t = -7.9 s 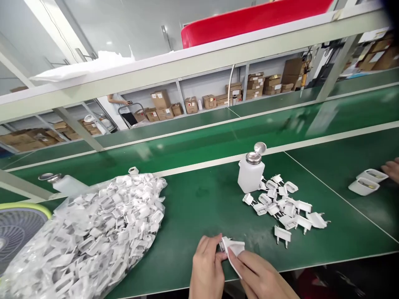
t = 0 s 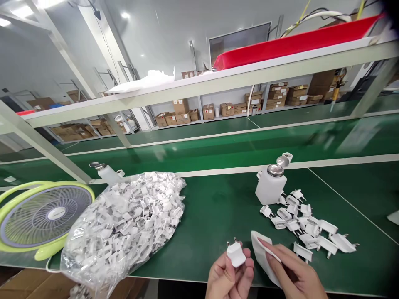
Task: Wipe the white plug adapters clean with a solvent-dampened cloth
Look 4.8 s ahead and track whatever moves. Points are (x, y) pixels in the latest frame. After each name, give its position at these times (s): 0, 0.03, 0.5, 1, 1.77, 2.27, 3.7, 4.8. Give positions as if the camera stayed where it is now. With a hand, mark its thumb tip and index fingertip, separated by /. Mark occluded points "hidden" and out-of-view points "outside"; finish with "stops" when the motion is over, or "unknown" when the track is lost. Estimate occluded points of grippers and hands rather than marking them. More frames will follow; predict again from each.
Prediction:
white cleaning cloth: (264, 254) (263, 253) (265, 255) (371, 292) (376, 281) (241, 238) (235, 237) (276, 165)
white plug adapter: (236, 254) (237, 255) (248, 268) (285, 235) hidden hidden hidden hidden
left hand: (233, 259)/(236, 247) (233, 259)/(237, 247) (246, 275)/(246, 250) (292, 239)/(280, 227) (297, 212)/(300, 204) (176, 255)/(178, 283) (158, 211)/(158, 204) (228, 244)/(235, 226)
right hand: (262, 256)/(254, 240) (262, 256)/(254, 240) (266, 254)/(255, 239) outside outside (245, 230)/(241, 225) (238, 226)/(237, 225) (282, 175)/(270, 172)

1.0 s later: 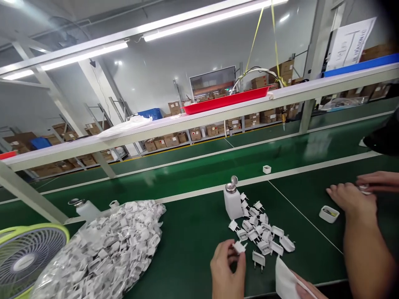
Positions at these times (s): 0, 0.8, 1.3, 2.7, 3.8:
white cleaning cloth: (286, 281) (283, 270) (211, 258) (203, 257) (230, 186)
left hand: (242, 249)/(238, 240) (249, 224)/(253, 217) (146, 285)/outside (137, 244)/(137, 237) (201, 268)/(208, 247)
right hand: (317, 231)/(300, 224) (310, 220)/(299, 216) (213, 248)/(213, 246) (203, 245)/(207, 245) (233, 193)/(228, 192)

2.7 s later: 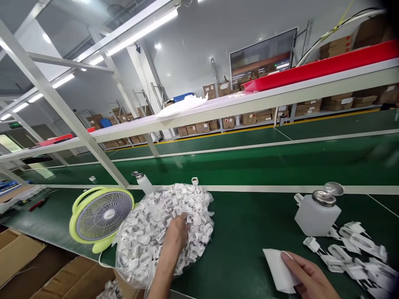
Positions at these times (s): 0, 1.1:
white cleaning cloth: (279, 269) (328, 191)
left hand: (190, 222)/(189, 215) (267, 275)/(274, 254)
right hand: (282, 257)/(278, 254) (338, 204)/(319, 198)

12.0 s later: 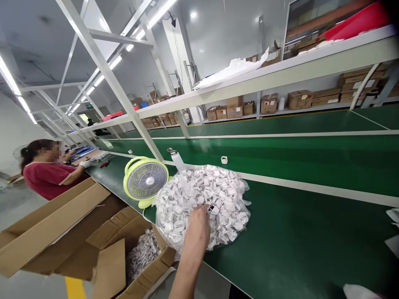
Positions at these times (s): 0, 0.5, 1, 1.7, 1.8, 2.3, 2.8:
white plug adapter: hidden (204, 197) (313, 252) (356, 293) (358, 295) (339, 285) (354, 297)
left hand: (204, 215)/(211, 210) (207, 199)/(208, 202) (315, 250)/(307, 250) (342, 297)/(361, 288) (341, 298)/(360, 287) (323, 288)/(362, 298) (330, 292)/outside

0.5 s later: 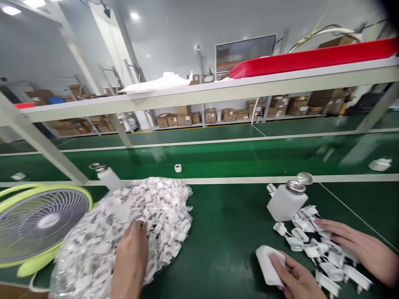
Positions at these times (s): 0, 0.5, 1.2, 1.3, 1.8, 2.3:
white cleaning cloth: (270, 264) (341, 201) (299, 186) (305, 191) (263, 272) (263, 259)
white plug adapter: (141, 222) (233, 240) (259, 258) (259, 259) (250, 258) (257, 263)
left hand: (144, 223)/(148, 226) (233, 239)/(230, 240) (252, 266)/(261, 252) (252, 268)/(260, 252) (242, 267)/(260, 261) (246, 268)/(266, 263)
right hand: (270, 253)/(265, 249) (336, 200)/(338, 191) (309, 194)/(293, 186) (313, 202)/(298, 191) (278, 288)/(254, 261) (279, 282)/(258, 258)

